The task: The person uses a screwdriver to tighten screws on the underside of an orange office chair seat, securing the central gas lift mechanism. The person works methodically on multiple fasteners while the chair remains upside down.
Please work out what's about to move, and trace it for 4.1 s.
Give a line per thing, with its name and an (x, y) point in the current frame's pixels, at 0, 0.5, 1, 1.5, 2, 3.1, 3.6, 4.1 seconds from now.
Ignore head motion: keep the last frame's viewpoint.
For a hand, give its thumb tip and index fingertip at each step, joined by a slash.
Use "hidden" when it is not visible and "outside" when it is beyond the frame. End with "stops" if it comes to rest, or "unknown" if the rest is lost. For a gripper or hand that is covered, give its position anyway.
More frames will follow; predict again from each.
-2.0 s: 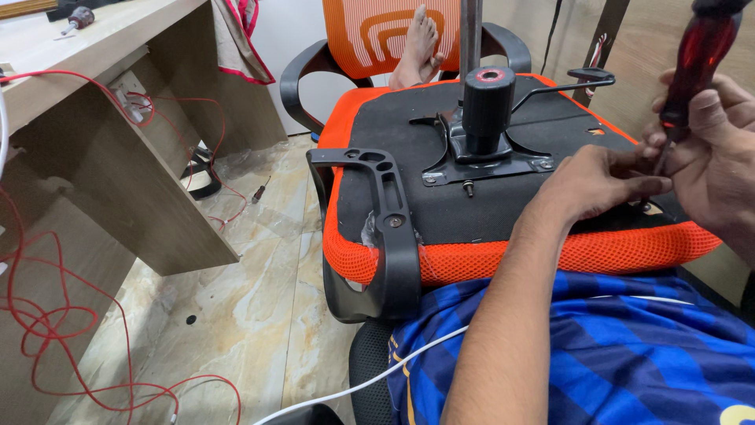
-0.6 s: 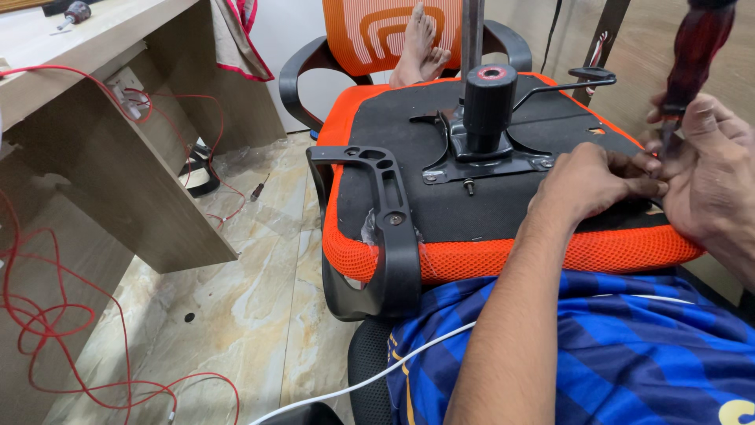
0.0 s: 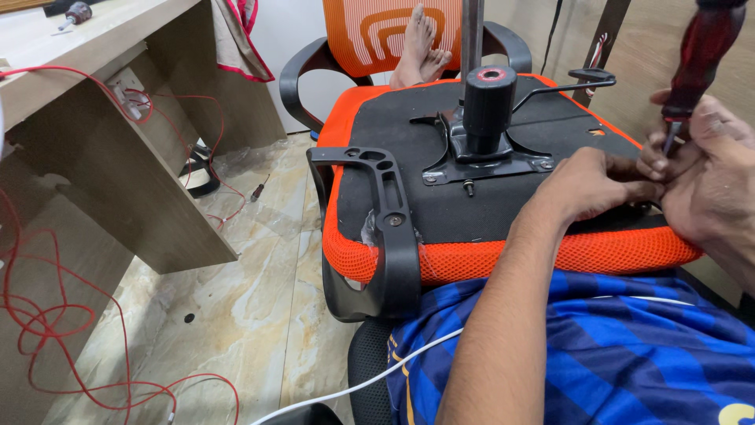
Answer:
red and black screwdriver: (685, 87) (697, 87) (706, 90) (679, 91) (681, 91) (692, 84) (712, 89) (683, 90)
left hand: (660, 196)/(650, 181) (663, 196)/(648, 183) (664, 196)/(649, 174) (667, 198)/(641, 185) (664, 200)/(623, 187) (659, 201)/(635, 177) (664, 199)/(645, 180) (662, 199)/(653, 182)
right hand: (708, 105)/(676, 117) (696, 113)/(659, 108) (703, 109)/(671, 112) (696, 115)/(701, 89) (685, 115)/(692, 98) (677, 113)/(674, 99) (685, 119)/(682, 113) (708, 110)/(678, 115)

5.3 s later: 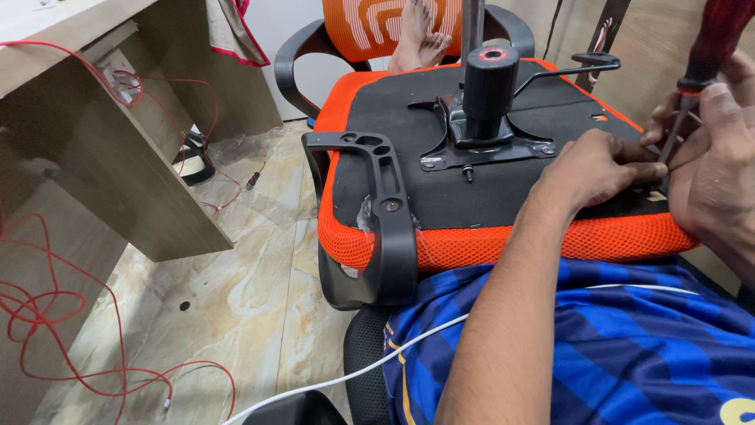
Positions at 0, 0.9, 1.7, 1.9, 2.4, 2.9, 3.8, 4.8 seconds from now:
red and black screwdriver: (700, 68) (683, 66) (719, 64) (710, 62) (703, 63) (700, 65) (713, 59) (741, 65)
left hand: (666, 176)/(652, 163) (672, 168)/(658, 161) (667, 179)/(644, 161) (680, 171)/(670, 152) (673, 167)/(664, 152) (673, 170)/(662, 157) (674, 172)/(668, 155) (675, 177)/(658, 165)
right hand: (721, 96)/(700, 82) (695, 85)/(685, 55) (708, 87)/(712, 61) (718, 80)/(685, 89) (722, 86)/(685, 93) (722, 85)/(706, 62) (729, 85)/(692, 72) (738, 90)/(708, 91)

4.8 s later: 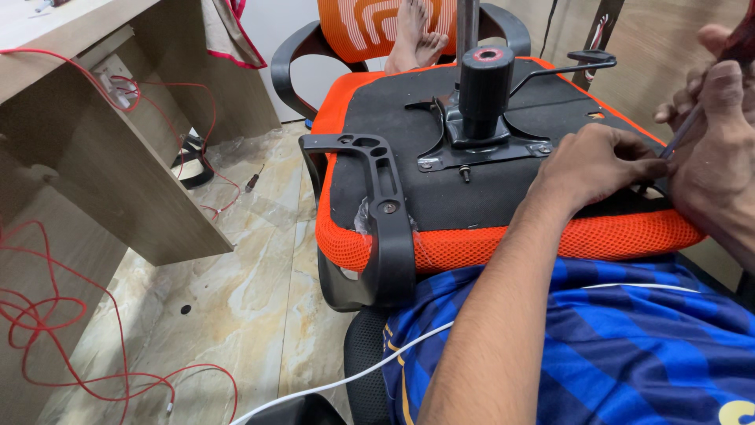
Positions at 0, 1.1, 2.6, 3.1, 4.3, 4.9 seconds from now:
red and black screwdriver: (731, 59) (698, 62) (673, 54) (686, 53) (673, 53) (669, 56)
left hand: (668, 172)/(652, 160) (670, 178)/(652, 167) (662, 162)/(636, 158) stops
right hand: (729, 84)/(699, 85) (717, 81)/(694, 72) (677, 82)/(658, 84) (684, 71)/(671, 73) (682, 75)/(667, 66) (669, 77)/(665, 65)

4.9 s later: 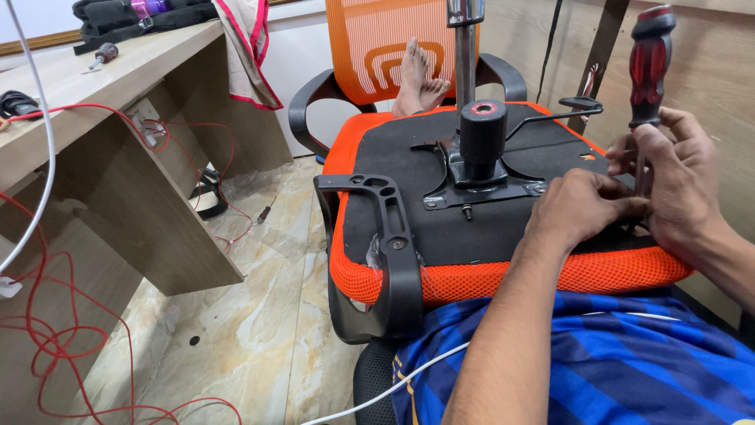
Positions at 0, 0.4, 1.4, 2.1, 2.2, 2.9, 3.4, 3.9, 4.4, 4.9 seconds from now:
red and black screwdriver: (645, 110) (656, 105) (659, 104) (639, 107) (653, 106) (627, 112) (637, 106) (625, 109) (624, 109) (633, 113)
right hand: (647, 127)/(643, 116) (657, 128)/(649, 117) (659, 123)/(645, 126) (650, 129)/(648, 112) (645, 129)/(651, 116) (636, 129)/(633, 113) (636, 125)/(641, 116) (634, 122)/(620, 123) (633, 122)/(619, 120) (642, 125)/(627, 119)

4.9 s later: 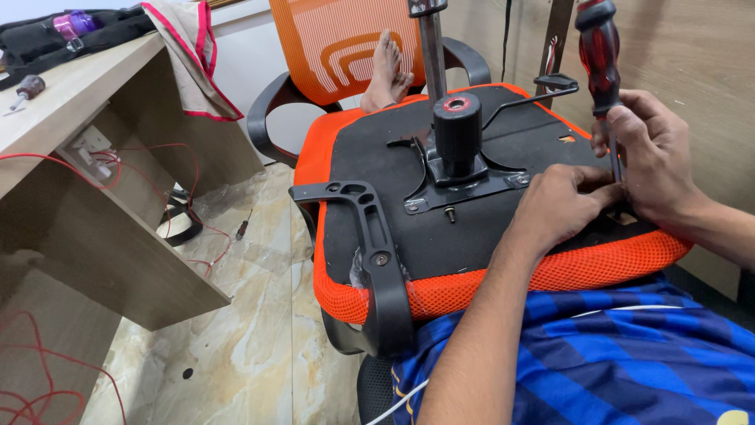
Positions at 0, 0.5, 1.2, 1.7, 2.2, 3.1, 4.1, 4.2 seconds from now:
right hand: (617, 111)/(601, 105) (632, 96)/(604, 98) (618, 105)/(614, 80) (620, 98)/(608, 77) (629, 93)/(611, 80) (618, 100)/(603, 84) (630, 93)/(604, 89) (632, 92)/(603, 90)

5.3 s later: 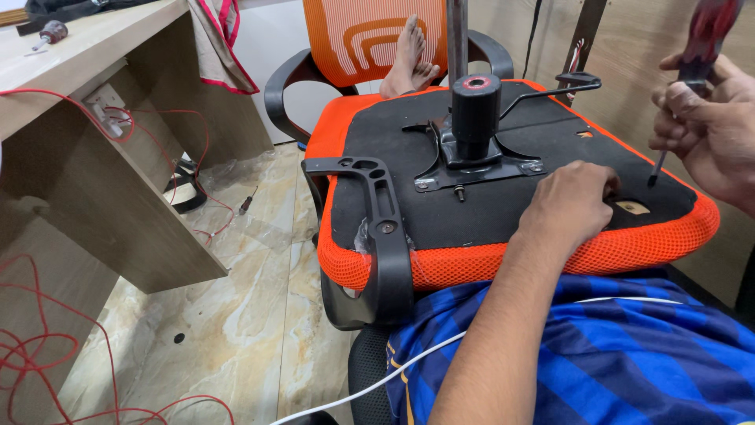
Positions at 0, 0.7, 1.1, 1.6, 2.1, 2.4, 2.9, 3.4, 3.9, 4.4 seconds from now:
red and black screwdriver: (690, 78) (606, 102) (607, 102) (623, 98) (717, 70) (711, 73) (707, 75) (705, 77) stops
left hand: (599, 204)/(614, 187) (501, 184)/(500, 176) (484, 188)/(475, 176) (486, 177)/(478, 151) (633, 187)/(639, 162) (638, 195)/(645, 175) (640, 200)/(649, 180) (639, 201)/(645, 183) (647, 198)/(642, 190) (648, 197)/(634, 181)
right hand: (671, 91)/(668, 69) (589, 124)/(598, 92) (589, 126)/(596, 93) (605, 115)/(612, 91) (696, 67)/(699, 59) (687, 70)/(689, 67) (680, 75)/(687, 68) (677, 79)/(684, 71) (724, 76)/(689, 74) (713, 79)/(683, 72)

